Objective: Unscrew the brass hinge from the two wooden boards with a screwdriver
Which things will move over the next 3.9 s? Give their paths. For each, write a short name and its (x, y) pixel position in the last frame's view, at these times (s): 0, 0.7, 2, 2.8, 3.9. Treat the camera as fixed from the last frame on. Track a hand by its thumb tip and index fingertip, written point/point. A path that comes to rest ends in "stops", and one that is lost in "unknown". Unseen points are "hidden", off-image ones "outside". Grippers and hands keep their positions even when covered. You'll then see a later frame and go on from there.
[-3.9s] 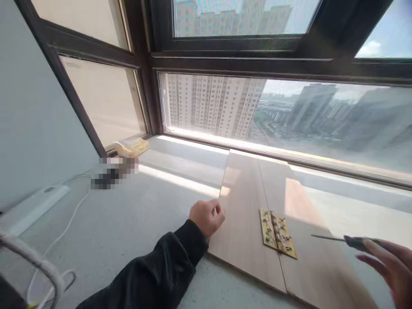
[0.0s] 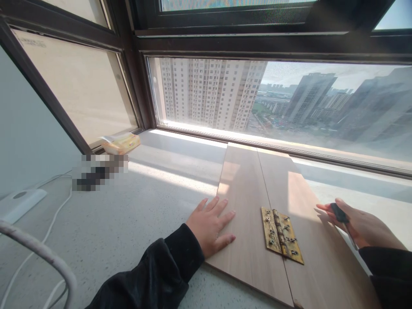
black-handled screwdriver: (342, 218) (322, 218) (283, 209) (275, 203) hidden
two wooden boards joined by a brass hinge: (275, 212) (254, 216) stops
left hand: (236, 239)/(236, 213) (209, 201)/(213, 191) stops
right hand: (333, 200)/(329, 207) (312, 201)/(308, 205) (285, 194)/(285, 200) (284, 191)/(272, 190) unknown

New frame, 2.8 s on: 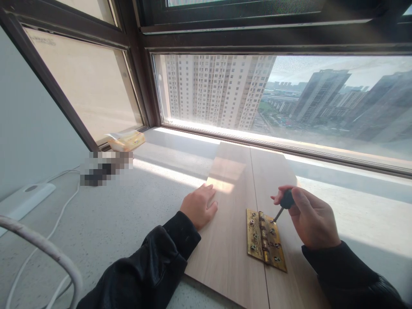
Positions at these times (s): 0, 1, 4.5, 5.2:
black-handled screwdriver: (284, 204) hidden (300, 219) (298, 222)

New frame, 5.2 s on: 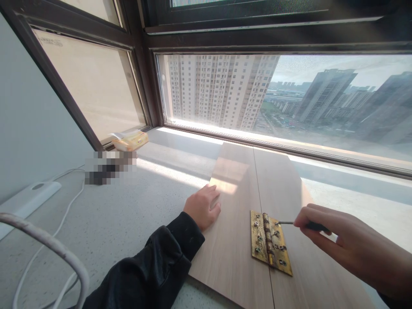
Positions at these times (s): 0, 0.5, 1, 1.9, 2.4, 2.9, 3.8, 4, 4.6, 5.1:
black-handled screwdriver: (305, 225) hidden hidden (303, 219) (302, 215) (303, 218) (299, 215) (299, 217) (299, 220) (297, 213)

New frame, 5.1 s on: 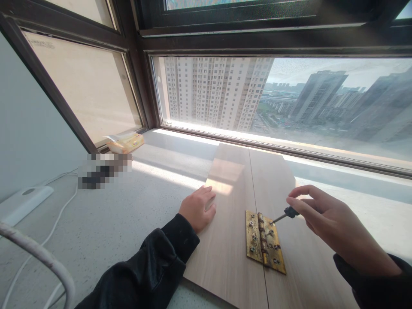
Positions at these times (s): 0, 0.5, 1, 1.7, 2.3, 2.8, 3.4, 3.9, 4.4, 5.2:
right hand: (287, 199)/(290, 204) (297, 204)/(296, 204) (298, 206)/(284, 200) (305, 203)/(291, 199) (299, 206)/(291, 205) (289, 202)/(307, 211) (292, 209)/(303, 213) (292, 207)/(298, 209) (280, 206)/(290, 213) (285, 207)/(293, 215)

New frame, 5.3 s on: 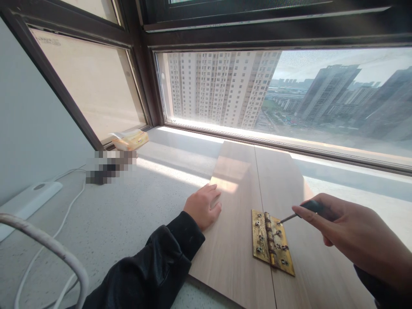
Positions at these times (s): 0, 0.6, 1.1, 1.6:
right hand: (294, 207)/(312, 221) (293, 207)/(302, 204) (299, 218)/(301, 216) (294, 208)/(320, 229)

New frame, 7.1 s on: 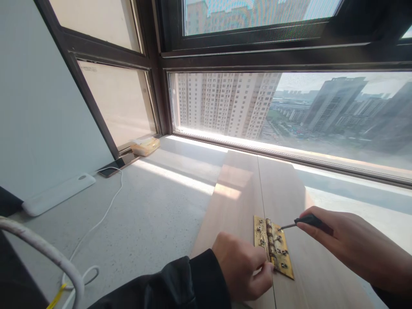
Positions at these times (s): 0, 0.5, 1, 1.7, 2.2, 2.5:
black-handled screwdriver: hidden (302, 223) (299, 218) (300, 219) (298, 217) (297, 216)
left hand: (267, 268)/(253, 271) (256, 250)/(244, 256) (235, 221)/(226, 228) (224, 207)/(217, 215) stops

